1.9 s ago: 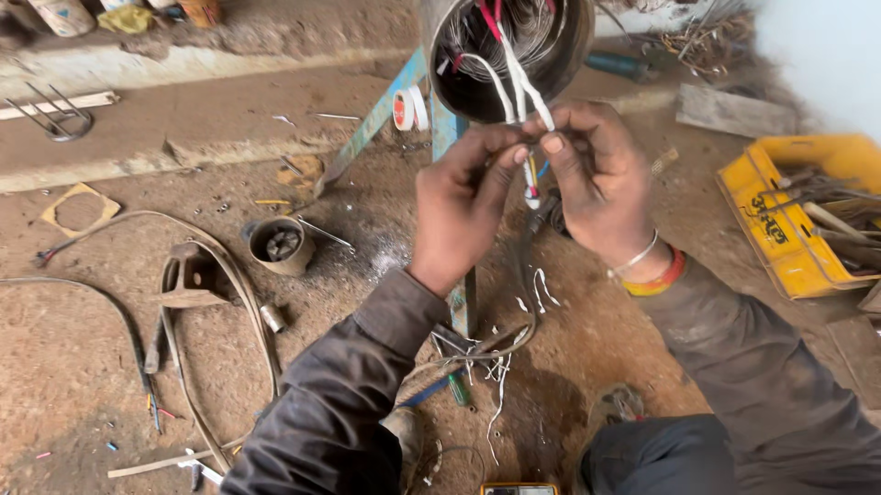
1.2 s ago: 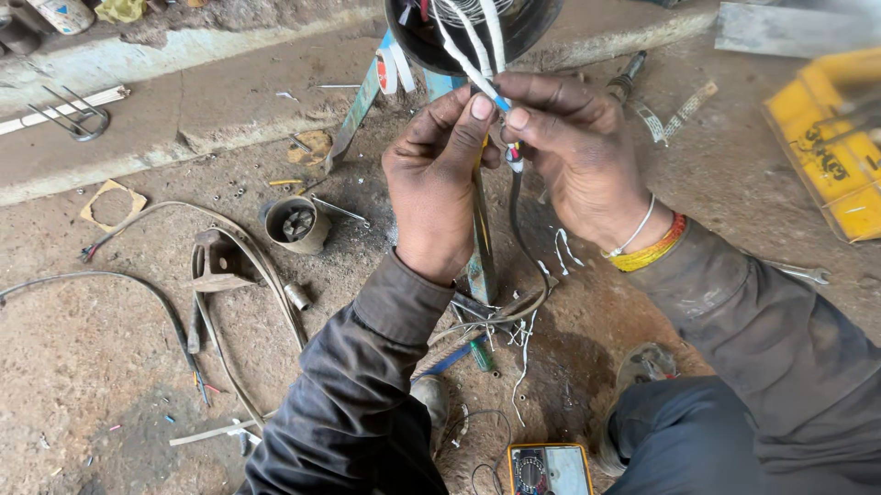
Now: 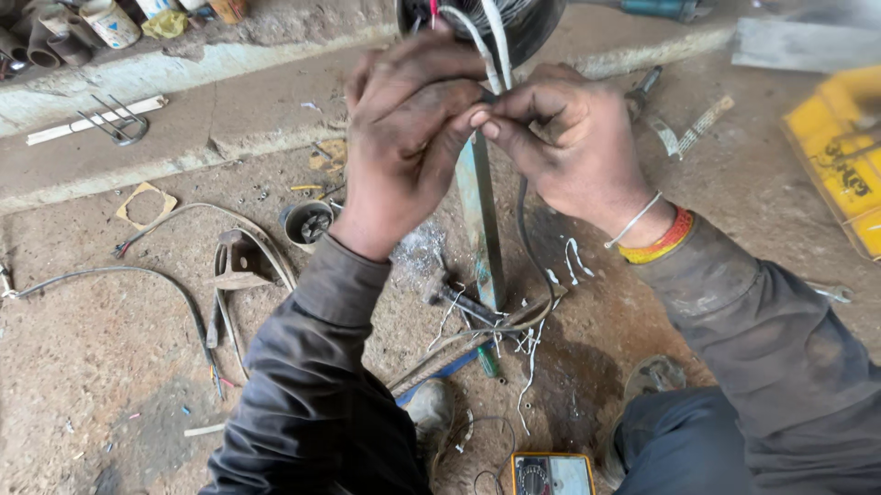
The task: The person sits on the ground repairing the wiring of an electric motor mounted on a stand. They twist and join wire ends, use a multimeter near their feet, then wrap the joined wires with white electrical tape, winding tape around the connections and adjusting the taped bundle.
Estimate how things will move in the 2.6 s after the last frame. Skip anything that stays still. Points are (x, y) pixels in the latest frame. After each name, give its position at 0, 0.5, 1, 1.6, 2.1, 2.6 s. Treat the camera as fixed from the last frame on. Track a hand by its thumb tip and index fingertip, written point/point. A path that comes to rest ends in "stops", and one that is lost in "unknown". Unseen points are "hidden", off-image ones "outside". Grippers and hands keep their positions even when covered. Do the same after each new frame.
black rubber tape strip with yellow backing: (486, 99) (474, 158) (454, 35) (484, 137) (471, 136) (477, 150)
motor cable with white-taped wire leads: (501, 91) (518, 66) (488, 89) (505, 109) (506, 114) (511, 115)
left hand: (481, 106)/(479, 99) (504, 38)/(498, 43) (355, 17)/(407, 11) (463, 115)/(445, 73) (494, 139)/(492, 113) (477, 177)/(464, 196)
right hand: (493, 130)/(490, 122) (503, 102)/(495, 82) (489, 105)/(489, 101) (505, 122)/(485, 110) (509, 118)/(491, 105) (513, 122)/(505, 109)

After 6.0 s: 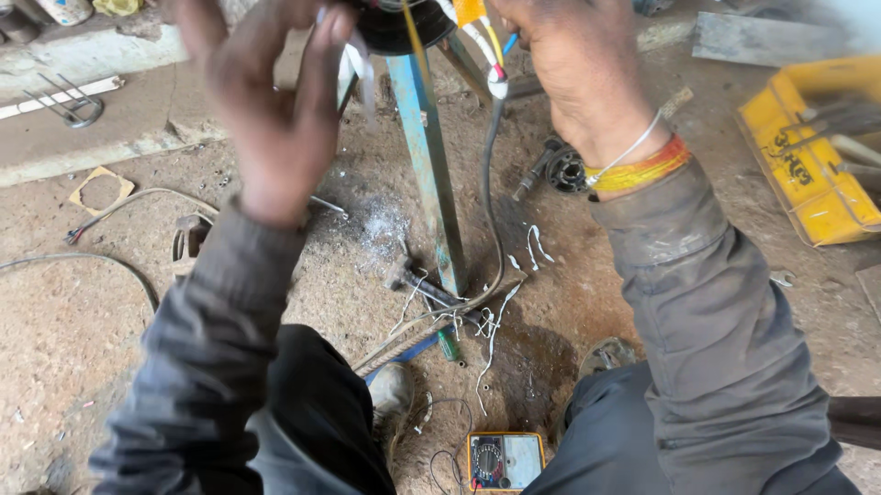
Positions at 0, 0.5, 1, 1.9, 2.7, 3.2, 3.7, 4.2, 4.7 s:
black rubber tape strip with yellow backing: (468, 11) (450, 12) (447, 23) (373, 94) (356, 210) (339, 168) (398, 29) (393, 70) (412, 66)
motor cable with white-taped wire leads: (485, 49) (469, 47) (472, 54) (432, 62) (446, 71) (438, 42) outside (413, 68) (443, 50)
right hand: outside outside/(478, 10) outside (430, 55)/(420, 40) (442, 58)/(447, 66) (416, 53)/(433, 40) (414, 39)/(408, 29) (412, 52)/(394, 36) (437, 24)/(429, 13)

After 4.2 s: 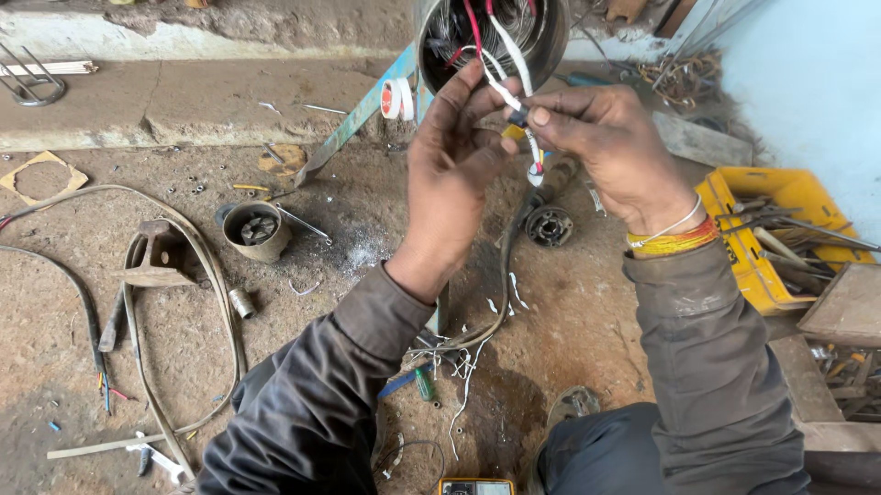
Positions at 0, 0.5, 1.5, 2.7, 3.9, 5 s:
black rubber tape strip with yellow backing: (513, 131) (523, 130) hidden (500, 126) (522, 125) (536, 78)
motor cable with white-taped wire leads: (531, 132) (550, 122) (529, 84) (528, 129) (541, 130) (552, 114)
left hand: (504, 140)/(474, 66) (516, 138)/(506, 158) (528, 49)/(497, 74) (498, 171)/(479, 169) (531, 141)/(513, 127) (533, 88)/(537, 73)
right hand: (538, 121)/(518, 104) (553, 101)/(543, 90) (504, 113)/(513, 106) (524, 118)/(508, 111) (541, 111)/(525, 110) (544, 116)/(548, 115)

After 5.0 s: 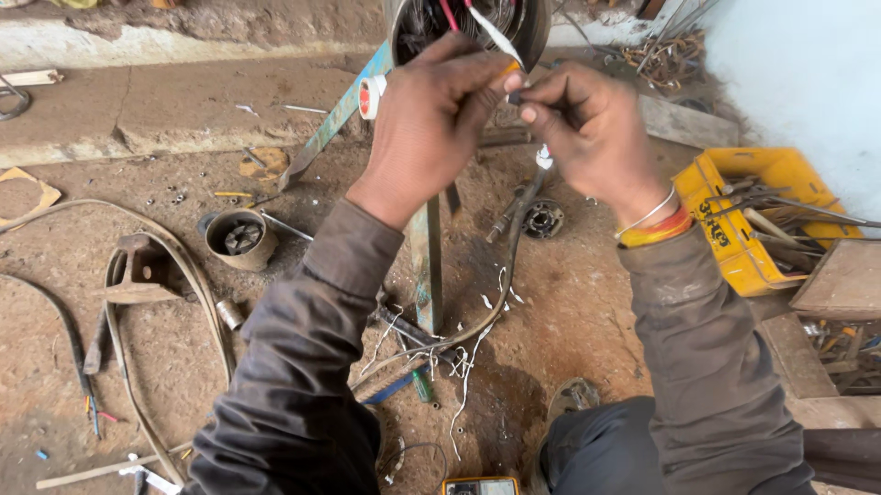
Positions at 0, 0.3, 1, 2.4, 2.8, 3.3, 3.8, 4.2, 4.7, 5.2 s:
black rubber tape strip with yellow backing: (512, 69) (495, 51) (504, 176) (500, 157) (493, 134) (470, 141) (476, 182) (474, 143) (514, 94) (495, 105)
motor cable with white-taped wire leads: (531, 107) (524, 74) (506, 92) (519, 146) (517, 142) (512, 137) (519, 141) (527, 132) (527, 108) (522, 73)
left hand: (509, 80)/(512, 64) (504, 62)/(497, 60) outside/(452, 28) (489, 137)/(484, 99) (483, 160)/(463, 119) (477, 156)/(457, 161) (507, 146)/(503, 148) (482, 160)/(471, 169) (517, 69)/(513, 61) (508, 41)/(491, 60)
right hand: (523, 110)/(527, 109) (507, 103)/(521, 98) (491, 115)/(489, 95) (502, 120)/(484, 96) (512, 121)/(492, 104) (498, 122)/(487, 100) (515, 116)/(501, 96) (516, 109)/(513, 97) (520, 116)/(540, 111) (500, 99)/(502, 91)

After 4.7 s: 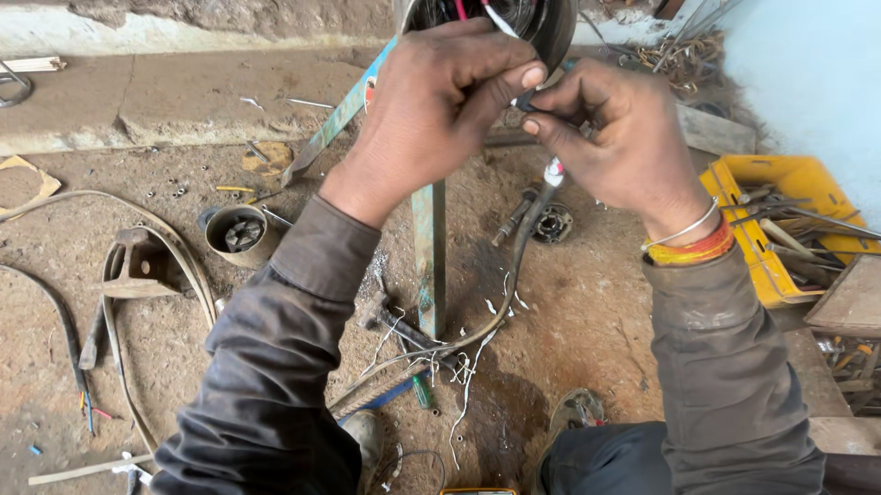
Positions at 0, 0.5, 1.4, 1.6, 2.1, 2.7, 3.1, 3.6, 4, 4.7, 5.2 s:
black rubber tape strip with yellow backing: (526, 100) (504, 112) (469, 131) (471, 141) (485, 74) (486, 48) (545, 72) (453, 108) (469, 115) (481, 145) (519, 74)
motor cable with white-taped wire leads: (540, 115) (536, 77) (528, 141) (536, 138) (531, 118) (526, 86) (488, 96) (512, 148) (528, 140) (542, 142) (539, 71)
left hand: (531, 74)/(527, 64) (521, 42)/(502, 62) (505, 135)/(506, 105) (488, 158)/(484, 153) (504, 83)/(497, 71) (507, 46)/(489, 67) (512, 11)/(516, 83) (473, 146)/(431, 42) (495, 133)/(454, 46) (483, 121)/(487, 140) (519, 56)/(511, 53)
right hand: (531, 125)/(553, 120) (510, 105)/(513, 97) (517, 115)/(501, 110) (520, 111)/(509, 103) (511, 119)/(519, 119) (499, 117)/(496, 98) (488, 111)/(504, 87) (486, 110)/(468, 106) (513, 105)/(498, 108) (531, 113)/(519, 101) (524, 112)/(527, 91)

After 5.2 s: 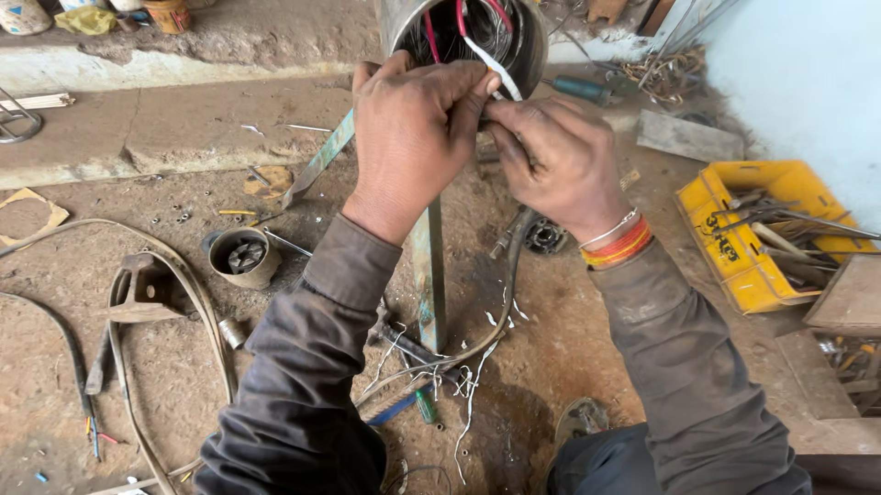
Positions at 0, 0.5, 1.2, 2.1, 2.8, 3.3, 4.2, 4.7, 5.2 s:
black rubber tape strip with yellow backing: (493, 94) (485, 113) (457, 142) (461, 156) (413, 156) (494, 121) (460, 133) (457, 142) (454, 144)
motor cable with white-taped wire leads: (511, 91) (513, 92) (513, 171) (517, 174) (502, 161) (525, 122) (505, 161) (515, 160) (508, 156)
left hand: (491, 78)/(484, 75) (461, 52)/(498, 80) (471, 152)/(440, 96) (476, 177)/(441, 139) (446, 140)/(448, 166) (497, 71)/(480, 81) (441, 141)/(419, 91) (469, 152)/(458, 127) (428, 123)/(437, 142)
right hand: (500, 128)/(500, 109) (500, 124)/(501, 114) (484, 138)/(470, 138) (489, 135)/(480, 137) (496, 136)/(489, 127) (508, 129)/(514, 115) (479, 121)/(467, 116) (493, 124)/(483, 116) (489, 121)/(483, 113)

